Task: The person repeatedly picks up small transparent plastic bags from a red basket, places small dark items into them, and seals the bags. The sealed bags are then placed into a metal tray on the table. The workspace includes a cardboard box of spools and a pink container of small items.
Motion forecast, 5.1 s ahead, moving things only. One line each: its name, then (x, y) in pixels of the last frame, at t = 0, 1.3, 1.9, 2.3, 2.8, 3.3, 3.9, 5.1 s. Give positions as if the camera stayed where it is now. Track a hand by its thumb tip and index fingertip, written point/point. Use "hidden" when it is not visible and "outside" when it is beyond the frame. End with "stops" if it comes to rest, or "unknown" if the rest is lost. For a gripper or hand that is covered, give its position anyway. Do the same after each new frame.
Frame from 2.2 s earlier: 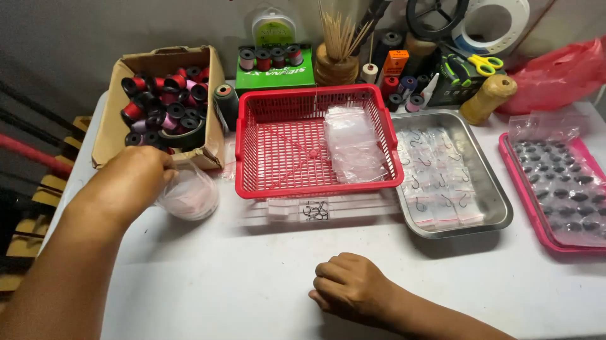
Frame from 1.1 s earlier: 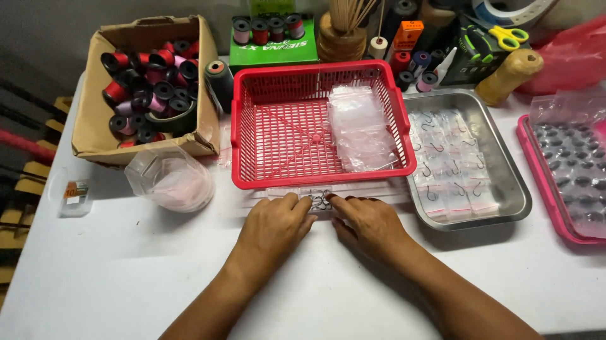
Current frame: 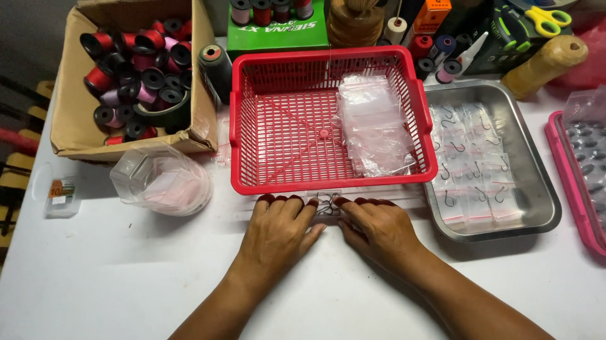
left hand: (321, 225)/(314, 204) (325, 229)/(316, 203) (329, 230)/(322, 207) (330, 231)/(323, 209) (336, 235)/(321, 217) (342, 236)/(340, 205) (147, 169)/(148, 166) (158, 166)/(160, 165)
right hand: (342, 221)/(339, 201) (340, 221)/(342, 212) (342, 220)/(345, 204) (343, 220)/(345, 205) (344, 222)/(343, 197) (344, 222)/(343, 200) (342, 219)/(341, 212) (345, 219)/(343, 212)

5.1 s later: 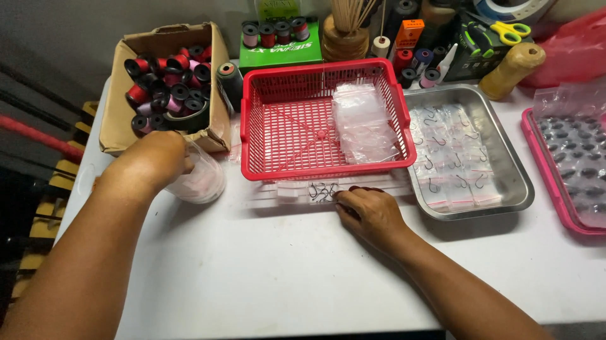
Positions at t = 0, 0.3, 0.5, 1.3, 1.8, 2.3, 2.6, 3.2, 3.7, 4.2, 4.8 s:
small clear zip bag: hidden hidden hidden hidden (150, 138) (274, 188) (326, 199) (328, 200) (329, 201) (332, 204) (337, 200)
left hand: (180, 161)/(182, 161) (188, 152)/(185, 157) (185, 153)/(187, 155) (175, 157)/(182, 151) (146, 141)/(142, 139) (272, 194)/(276, 182) (325, 210)/(325, 193) (328, 203)/(324, 193) (322, 199)/(319, 197) (337, 224)/(324, 185) (333, 209)/(329, 197)
right hand: (340, 206)/(337, 199) (339, 206)/(336, 200) (340, 206)/(337, 200) (340, 206)/(337, 199) (340, 206)/(337, 189) (332, 206)/(327, 189) (330, 204)/(329, 203) (340, 197)/(336, 194) (342, 196)/(337, 199) (348, 188)/(354, 212) (354, 192)/(354, 185)

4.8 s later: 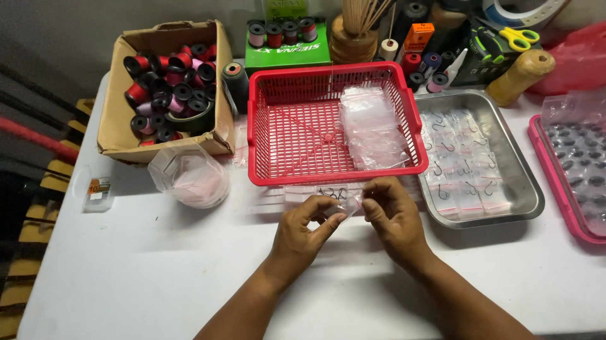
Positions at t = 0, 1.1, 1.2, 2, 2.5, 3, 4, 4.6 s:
small clear zip bag: (348, 207) (342, 209) (343, 208) (343, 215) (333, 211) (335, 207) (316, 202) (307, 199)
left hand: (345, 216)/(341, 204) (337, 209)/(335, 201) (339, 211)/(338, 200) (328, 203)/(328, 212) (318, 197)/(315, 206) (333, 207)/(330, 204) (328, 208)/(321, 183) (322, 205)/(314, 183)
right hand: (366, 198)/(365, 191) (340, 218)/(328, 214) (347, 216)/(341, 234) (352, 219)/(330, 223) (345, 222)/(335, 231) (356, 209)/(338, 204) (378, 187)/(363, 189) (351, 204)/(346, 200)

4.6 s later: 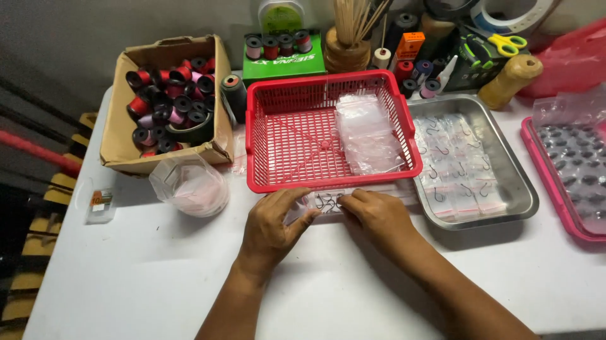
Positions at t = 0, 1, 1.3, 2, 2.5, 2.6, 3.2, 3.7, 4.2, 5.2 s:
small clear zip bag: (304, 205) (304, 205) (303, 205) (301, 206) (307, 208) (308, 206) (324, 210) (331, 213) (332, 216) (327, 214)
black fishing hook: hidden hidden hidden hidden (327, 216) (324, 216) (340, 207) (340, 208) (336, 215) (328, 215)
left hand: (318, 210)/(310, 190) (320, 210)/(312, 192) (318, 210)/(310, 192) (319, 212)/(309, 193) (325, 216)/(313, 196) (323, 215)/(313, 196) (333, 223)/(318, 196) (340, 228)/(326, 202) (345, 231)/(330, 204) (343, 229)/(324, 193)
right hand: (348, 209)/(343, 205) (326, 209)/(328, 200) (325, 207)/(333, 205) (342, 211)/(340, 206) (339, 225)/(325, 219) (334, 232)/(324, 222) (349, 210)/(340, 206) (352, 205)/(344, 203) (342, 216)/(344, 221) (342, 217)/(335, 215)

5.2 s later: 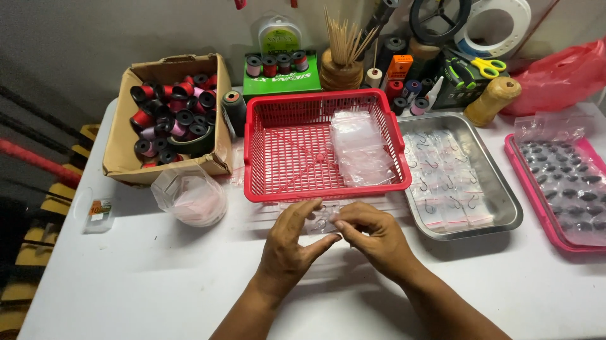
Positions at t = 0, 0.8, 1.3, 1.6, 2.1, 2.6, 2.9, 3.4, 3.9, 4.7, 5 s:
small clear zip bag: (322, 222) (332, 218) (334, 214) (331, 221) (329, 222) (331, 222) (331, 222) (333, 221) (335, 226) (334, 218) (332, 217)
black fishing hook: (323, 224) (334, 219) (333, 220) (334, 225) hidden hidden hidden hidden hidden hidden (334, 221)
left hand: (337, 237)/(319, 202) (327, 225)/(327, 222) (326, 221)/(330, 219) (340, 235)/(340, 216) (323, 221)/(326, 213) (324, 221)/(329, 217) (324, 222)/(327, 218) (324, 223)/(326, 218) (333, 227)/(333, 225) (322, 219)/(322, 219) (327, 223)/(330, 211)
right hand: (336, 226)/(330, 224) (346, 220)/(339, 215) (341, 222)/(341, 213) (346, 217)/(346, 216) (337, 221)/(335, 219) (340, 220)/(337, 215) (340, 220)/(337, 218) (340, 223)/(339, 215) (339, 226)/(340, 226) (346, 215)/(351, 216) (336, 227)/(331, 209)

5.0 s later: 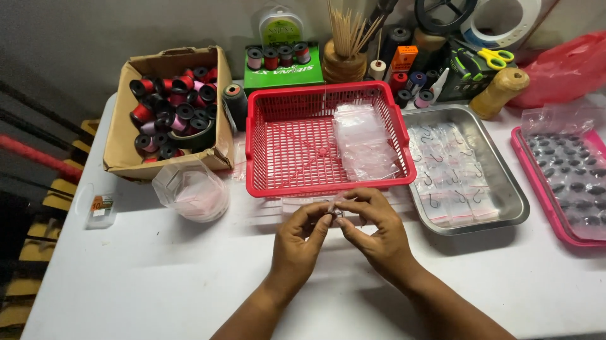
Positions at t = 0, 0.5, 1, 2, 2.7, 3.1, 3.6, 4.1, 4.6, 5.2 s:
small clear zip bag: (335, 212) (337, 212) (340, 224) (339, 231) (339, 227) (341, 229) (341, 234) (352, 216) (361, 260) (342, 225)
black fishing hook: (337, 215) (337, 216) (341, 229) (334, 236) (335, 234) (336, 236) (338, 239) (348, 221) hidden hidden
left hand: (330, 218)/(333, 205) (325, 219)/(320, 207) (337, 222)/(337, 225) (331, 224)/(329, 227) (337, 225)/(333, 230) (336, 224)/(342, 223) (340, 229)/(345, 218) (327, 216)/(331, 209) (329, 217)/(332, 209) (342, 230)/(343, 205)
right hand: (339, 222)/(334, 203) (350, 209)/(344, 206) (341, 222)/(343, 220) (349, 221)/(353, 220) (345, 224)/(346, 224) (346, 225)/(348, 231) (346, 233)/(351, 231) (366, 216)/(367, 223) (365, 245)/(360, 253) (344, 235)/(343, 234)

